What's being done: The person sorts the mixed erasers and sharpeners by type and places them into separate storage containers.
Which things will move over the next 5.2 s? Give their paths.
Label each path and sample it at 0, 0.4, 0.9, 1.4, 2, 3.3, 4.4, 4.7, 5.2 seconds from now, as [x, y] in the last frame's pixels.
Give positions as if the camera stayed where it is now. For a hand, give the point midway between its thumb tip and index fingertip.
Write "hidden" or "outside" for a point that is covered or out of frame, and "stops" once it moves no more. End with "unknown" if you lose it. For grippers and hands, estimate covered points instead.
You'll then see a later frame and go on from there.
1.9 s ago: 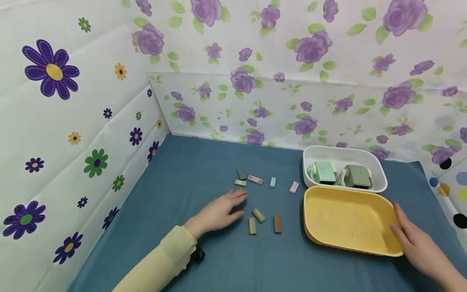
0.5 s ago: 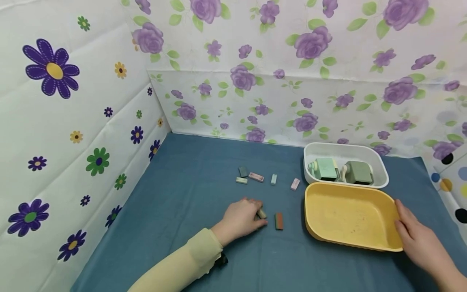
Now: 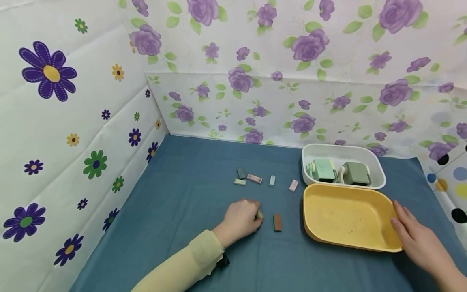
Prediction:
tan eraser: [260, 214] [259, 213] [264, 207] [272, 205] [301, 204] [316, 208] hidden hidden hidden
left hand: [256, 216] [256, 216] [262, 207] [272, 202] [299, 201] [315, 204] [313, 206] stops

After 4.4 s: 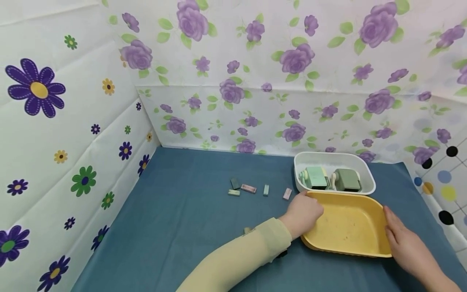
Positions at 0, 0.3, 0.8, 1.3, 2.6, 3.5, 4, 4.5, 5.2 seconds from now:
left hand: [307, 213] [306, 214] [305, 214] [306, 213] [288, 210] [249, 225] [249, 229] stops

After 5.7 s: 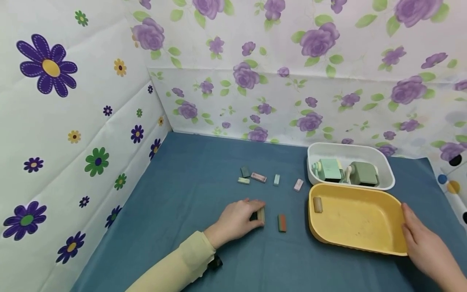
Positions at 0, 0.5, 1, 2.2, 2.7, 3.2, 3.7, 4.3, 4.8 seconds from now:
tan eraser: [261, 215] [272, 207] [277, 204] [309, 204] [316, 205] [320, 203] [325, 202] [328, 207] hidden
left hand: [262, 213] [272, 203] [277, 201] [308, 202] [316, 203] [318, 200] [324, 200] [326, 206] [322, 213]

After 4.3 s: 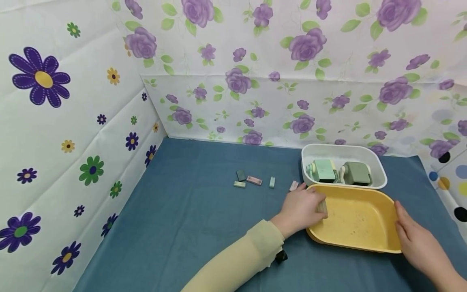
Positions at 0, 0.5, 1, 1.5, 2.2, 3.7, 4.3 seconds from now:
left hand: [321, 207] [317, 214] [320, 212] [318, 210] [316, 209] [319, 199] [293, 191]

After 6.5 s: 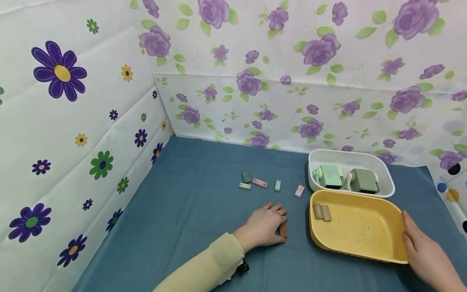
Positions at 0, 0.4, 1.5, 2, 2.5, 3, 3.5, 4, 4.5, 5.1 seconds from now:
red-brown and green eraser: [283, 230] [284, 229] [284, 225] [286, 221] [288, 218] [289, 214] [302, 209] [325, 211] [332, 212] [339, 222]
left hand: [283, 228] [283, 229] [282, 228] [286, 216] [288, 214] [289, 210] [302, 205] [323, 211] [328, 216] [333, 222]

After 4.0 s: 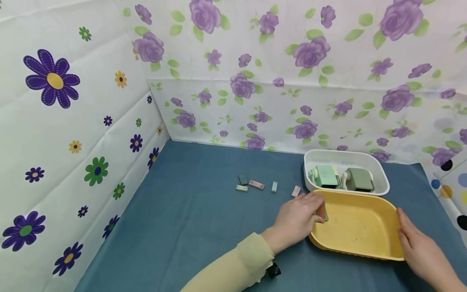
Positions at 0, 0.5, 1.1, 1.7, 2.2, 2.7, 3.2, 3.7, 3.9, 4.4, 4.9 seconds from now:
red-brown and green eraser: [321, 211] [328, 211] [335, 221] hidden hidden hidden hidden hidden hidden hidden [333, 217]
left hand: [319, 211] [324, 216] [329, 222] [333, 222] [327, 219] [327, 219] [340, 217] [348, 211] [345, 210] [338, 210] [331, 213]

